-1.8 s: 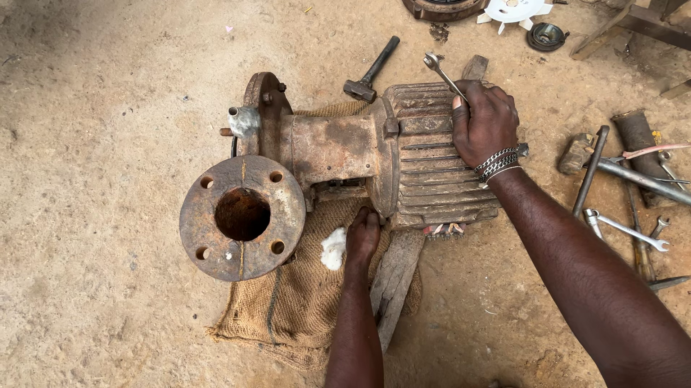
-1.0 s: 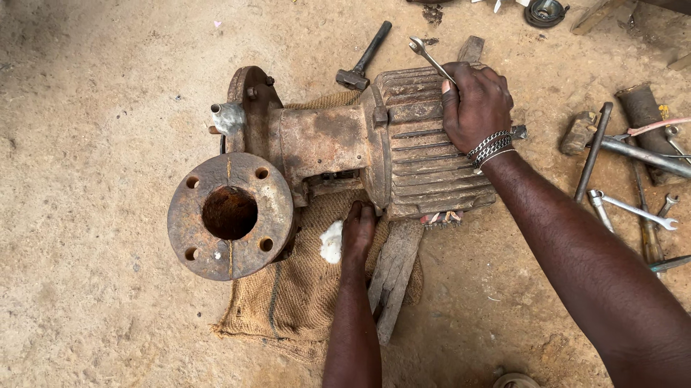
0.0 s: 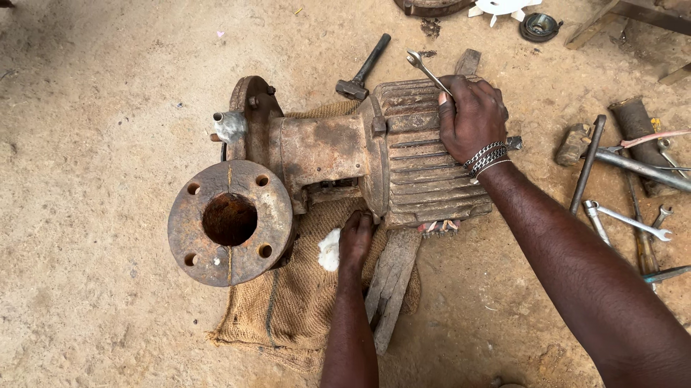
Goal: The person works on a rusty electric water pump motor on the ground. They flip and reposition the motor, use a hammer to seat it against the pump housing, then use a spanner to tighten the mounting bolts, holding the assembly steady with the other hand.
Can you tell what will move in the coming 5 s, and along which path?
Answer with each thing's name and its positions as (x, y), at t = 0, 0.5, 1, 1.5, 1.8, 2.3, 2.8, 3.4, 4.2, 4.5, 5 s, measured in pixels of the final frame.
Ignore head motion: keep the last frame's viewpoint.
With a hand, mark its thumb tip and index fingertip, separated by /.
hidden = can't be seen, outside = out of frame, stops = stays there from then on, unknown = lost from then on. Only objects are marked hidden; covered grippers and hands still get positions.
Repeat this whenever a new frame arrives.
left hand: (366, 213)/(361, 212) (368, 215)/(368, 218) (368, 213)/(361, 208) (369, 212)/(370, 212) (369, 213)/(365, 212) (371, 212)/(375, 219) (369, 209)/(360, 207) (366, 215)/(367, 214) (360, 207)/(367, 223) (351, 206)/(355, 216) (341, 224)/(334, 213)

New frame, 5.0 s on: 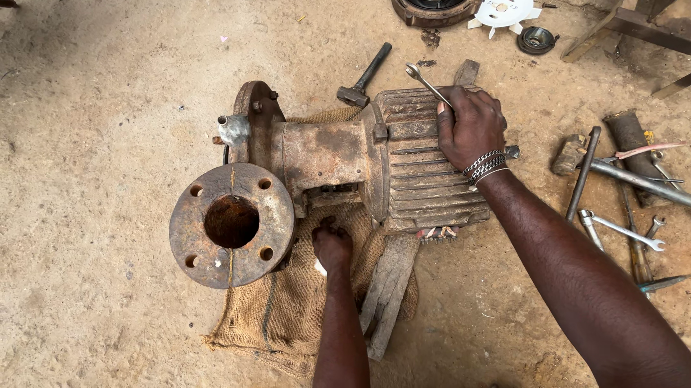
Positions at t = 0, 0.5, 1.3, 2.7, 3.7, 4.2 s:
silver open-ended spanner: (434, 91) (436, 93) (451, 75) (425, 168) (456, 119) (396, 163)
left hand: (339, 229)/(333, 217) (329, 238)/(296, 240) (371, 244)/(368, 230) (328, 154)/(325, 151) (372, 194)/(364, 181) (398, 187)/(395, 183)
right hand: (443, 102)/(442, 95) (444, 102)/(444, 99) (456, 85)/(451, 90) (431, 169)/(441, 171) (448, 120)/(453, 114) (403, 161)/(404, 161)

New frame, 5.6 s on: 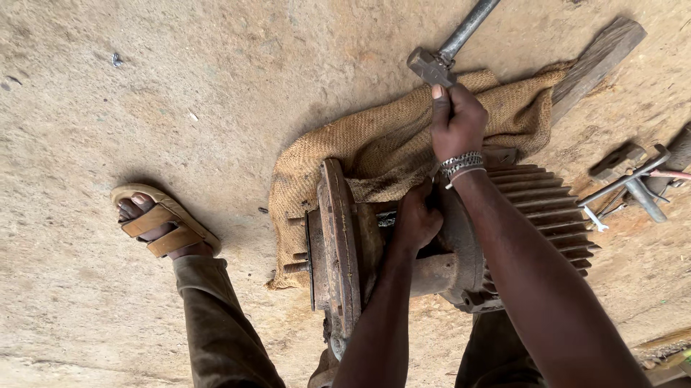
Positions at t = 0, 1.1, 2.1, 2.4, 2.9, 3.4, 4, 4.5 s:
silver open-ended spanner: hidden (449, 162) (444, 168) (429, 146) (432, 157) (448, 205) (445, 204) (440, 147)
left hand: (430, 209)/(439, 186) (409, 193)/(411, 164) (420, 198)/(426, 181) (419, 195)/(424, 183) (409, 185)/(411, 172) (419, 192)/(428, 181) (426, 199)/(437, 188) (427, 194)/(432, 181)
right hand: (435, 86)/(436, 98) (438, 160)/(436, 159) (432, 176)/(436, 176) (416, 149)/(424, 156) (417, 146)/(422, 150) (444, 228)/(443, 196) (444, 221)/(441, 195) (432, 103)/(442, 133)

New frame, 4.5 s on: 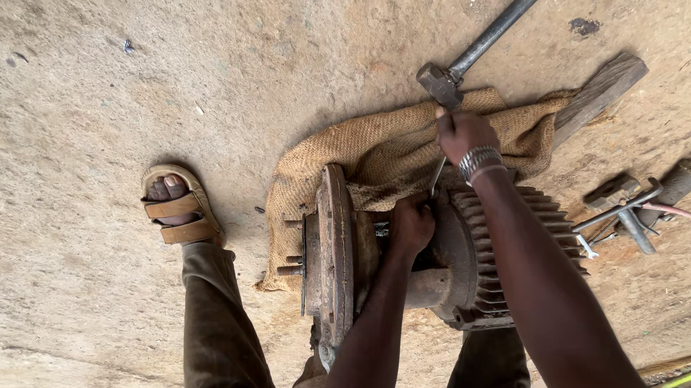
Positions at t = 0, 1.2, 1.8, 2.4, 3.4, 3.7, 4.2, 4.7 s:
silver open-ended spanner: (442, 162) (445, 219) (445, 172) (424, 145) (453, 186) (429, 163) (479, 178) (537, 225)
left hand: (425, 207)/(431, 194) (416, 202)/(419, 182) (416, 204)/(422, 185) (411, 200)/(413, 171) (427, 211)/(430, 184) (419, 209)/(420, 181) (426, 196)/(421, 192) (409, 184)/(407, 189)
right hand: (437, 117)/(444, 148) (429, 249)/(447, 237) (440, 155)/(442, 152) (419, 102)/(417, 119) (456, 180)/(454, 164) (420, 134)/(423, 148) (496, 146)/(489, 155) (540, 231)/(536, 221)

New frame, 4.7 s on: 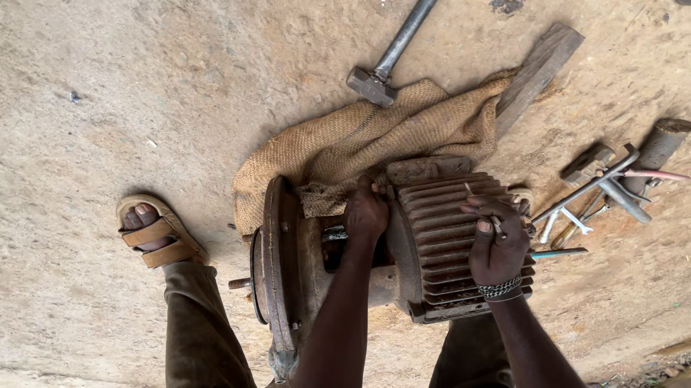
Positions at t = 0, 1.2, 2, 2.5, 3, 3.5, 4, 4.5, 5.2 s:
silver open-ended spanner: (484, 211) (411, 193) (374, 147) (447, 197) (404, 208) (401, 211) (388, 157) (401, 196) (402, 213)
left hand: (374, 184)/(375, 188) (388, 188)/(390, 182) (395, 192)/(391, 188) (384, 189)/(387, 191) (386, 190)/(386, 186) (392, 191)/(395, 183) (391, 188)/(391, 180) (383, 182)/(389, 175) (384, 188)/(386, 180)
right hand: (486, 217)/(484, 207) (418, 194)/(422, 187) (370, 116)/(370, 104) (473, 205)/(482, 200) (413, 219)/(411, 209) (409, 225)/(408, 216) (366, 121)/(375, 119) (408, 206)/(409, 199) (409, 227)/(406, 210)

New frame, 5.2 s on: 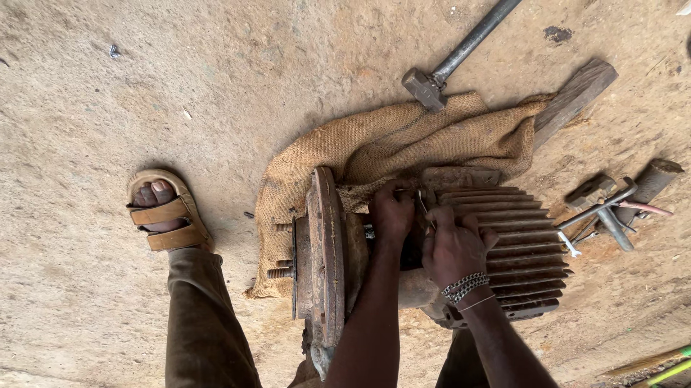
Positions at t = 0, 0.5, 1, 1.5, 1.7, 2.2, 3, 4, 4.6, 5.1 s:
silver open-ended spanner: (428, 219) (393, 161) (426, 215) (429, 210) (419, 170) (493, 144) (484, 193) (422, 217) (431, 218) (411, 170)
left hand: (404, 193)/(406, 185) (391, 178)/(389, 169) (404, 190)/(411, 179) (407, 199)/(412, 189) (408, 200)/(410, 193) (409, 195)/(406, 196) (400, 190)/(394, 192) (402, 189)/(400, 186) (414, 195)/(411, 192) (408, 198)/(405, 193)
right hand: (433, 233)/(433, 216) (377, 118)/(377, 115) (431, 232)/(435, 227) (440, 211)/(439, 209) (418, 142)/(421, 133) (500, 178)/(511, 158) (494, 222)/(494, 213) (433, 245)/(427, 223) (440, 241)/(437, 227) (404, 123)/(406, 122)

